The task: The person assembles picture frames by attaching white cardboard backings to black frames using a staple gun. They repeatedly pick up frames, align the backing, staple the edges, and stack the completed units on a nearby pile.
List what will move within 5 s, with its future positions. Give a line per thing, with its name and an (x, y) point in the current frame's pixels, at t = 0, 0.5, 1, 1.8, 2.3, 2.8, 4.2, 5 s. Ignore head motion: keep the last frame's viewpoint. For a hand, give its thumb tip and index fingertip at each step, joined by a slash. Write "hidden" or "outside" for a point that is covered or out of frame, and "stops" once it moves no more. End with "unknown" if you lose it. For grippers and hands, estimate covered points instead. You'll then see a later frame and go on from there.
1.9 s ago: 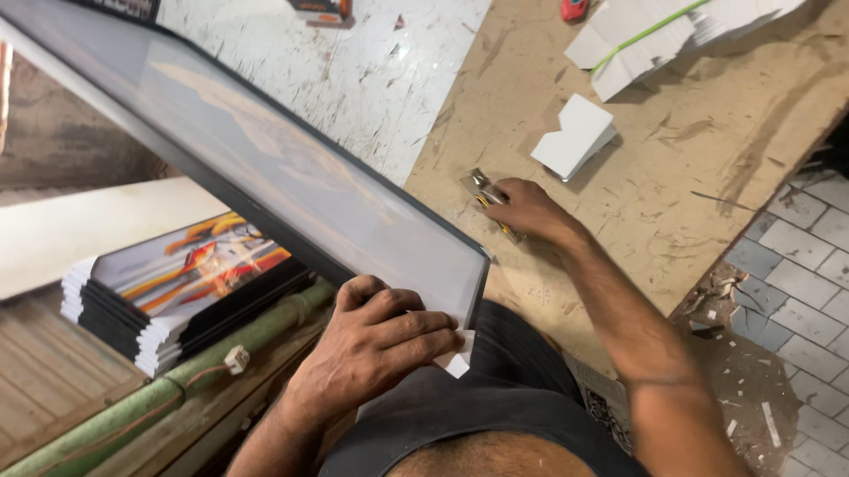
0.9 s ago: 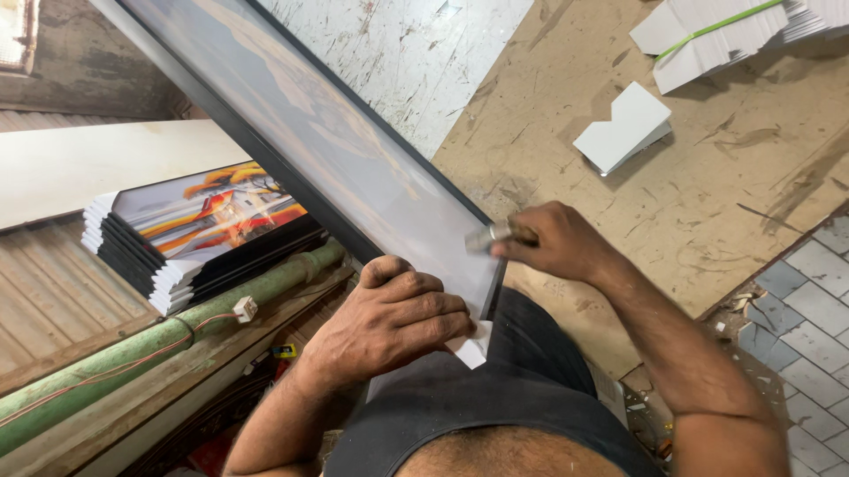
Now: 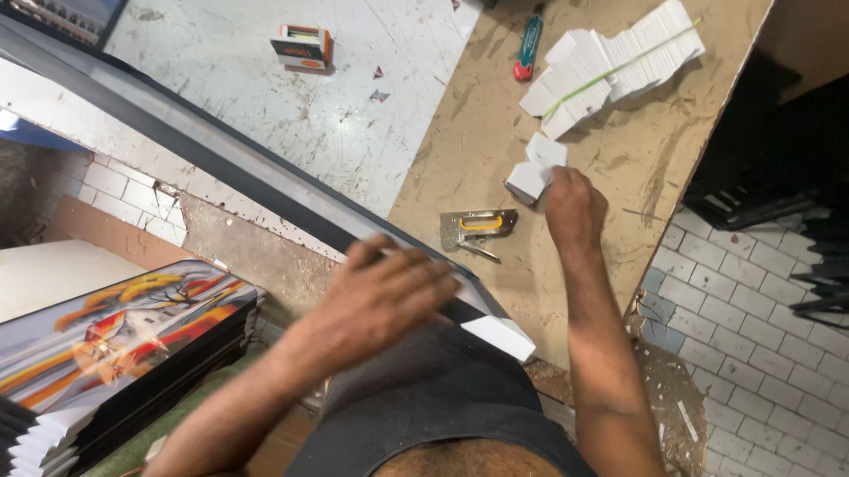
metal staple gun with yellow grip: (478, 225) (478, 225) (478, 225) (478, 225) (478, 225) (478, 225) (317, 279) (403, 189)
black frame with yellow moon picture: (239, 172) (295, 177) (290, 244) (170, 195) (171, 194) (181, 216) (238, 253) (230, 239)
white cardboard corner piece: (501, 337) (583, 347) hidden hidden hidden hidden hidden hidden
white cardboard corner piece: (537, 164) (690, 301) (496, 195) (242, 210) (239, 190) (245, 232) (215, 301) (212, 293)
left hand: (434, 310)/(457, 280) (281, 154)/(274, 141) (200, 174)/(192, 152) (193, 222)/(145, 162) (189, 210)/(151, 180) (166, 222)/(162, 183) (168, 288)/(202, 279) (161, 275)/(200, 271)
right hand: (561, 177)/(556, 173) (610, 278)/(626, 285) (461, 223)/(472, 238) (173, 209)/(163, 207) (172, 201)/(159, 193) (205, 195)/(217, 200) (243, 257)/(282, 275) (374, 203)/(395, 188)

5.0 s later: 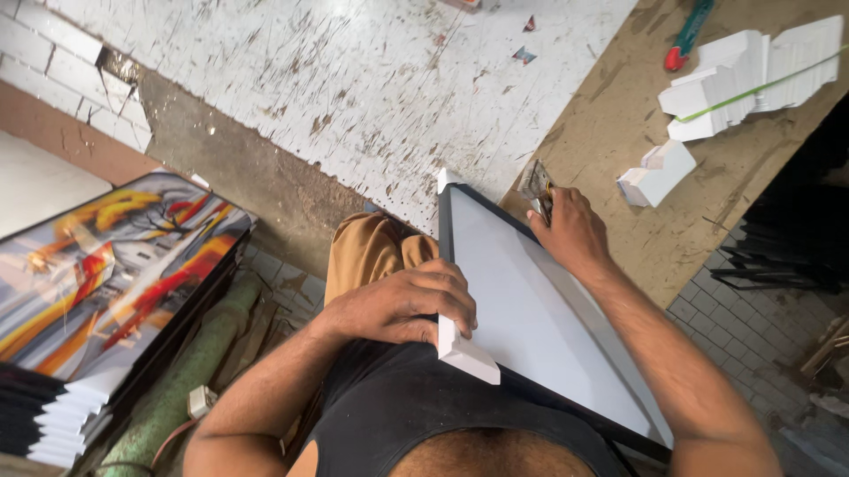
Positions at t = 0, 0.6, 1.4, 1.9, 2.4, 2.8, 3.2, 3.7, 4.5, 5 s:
metal staple gun with yellow grip: (537, 189) (598, 200) stops
black frame with yellow moon picture: (544, 318) (829, 365) outside outside (642, 446) (631, 453) (631, 460) (629, 458) (638, 476) hidden
white cardboard corner piece: (464, 352) (524, 237) outside (661, 473) (603, 456) (575, 447) (579, 461) (581, 466) hidden hidden
left hand: (439, 347)/(465, 334) (506, 259)/(520, 194) outside outside (653, 390)/(671, 386) (600, 313)/(612, 297) (608, 301)/(617, 281) (606, 298)/(615, 278) (618, 309)/(629, 291) (548, 256)/(553, 239)
right hand: (531, 213)/(553, 199) (676, 378)/(694, 327) outside outside/(648, 476) (598, 445)/(591, 451) (606, 448)/(602, 455) (609, 462)/(605, 468) (611, 467)/(605, 475) (660, 398)/(660, 398) (753, 262)/(743, 253)

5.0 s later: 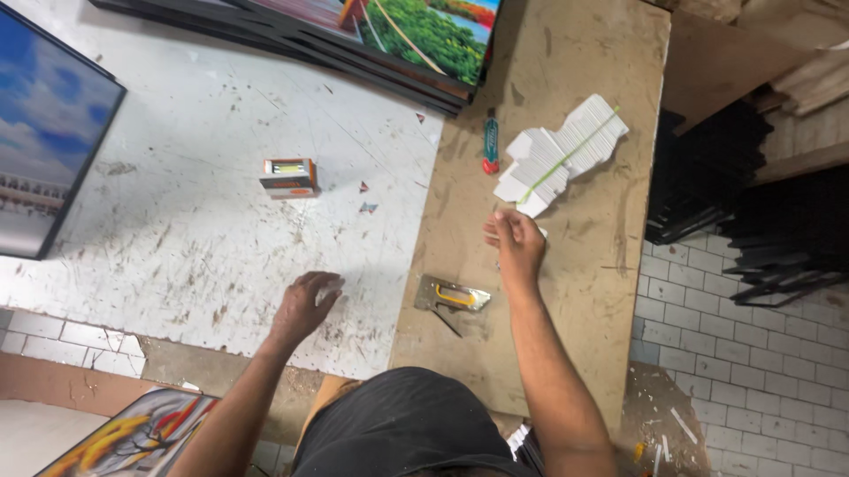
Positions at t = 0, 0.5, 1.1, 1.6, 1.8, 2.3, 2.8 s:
black frame with tropical boardwalk picture: (365, 20) outside (399, 185) (353, 266) (309, 333) (290, 399) (340, 405)
left hand: (339, 292)/(338, 278) (326, 291)/(328, 283) (255, 188)/(278, 182) (214, 270)/(248, 254) (194, 299)/(220, 285) (265, 356)/(219, 285) (404, 356)/(386, 329)
right hand: (499, 218)/(499, 215) (462, 78)/(462, 81) (591, 318)/(581, 320) (637, 433)/(611, 418) (608, 440)/(593, 416) (556, 466)/(551, 434) (508, 299)/(526, 267)

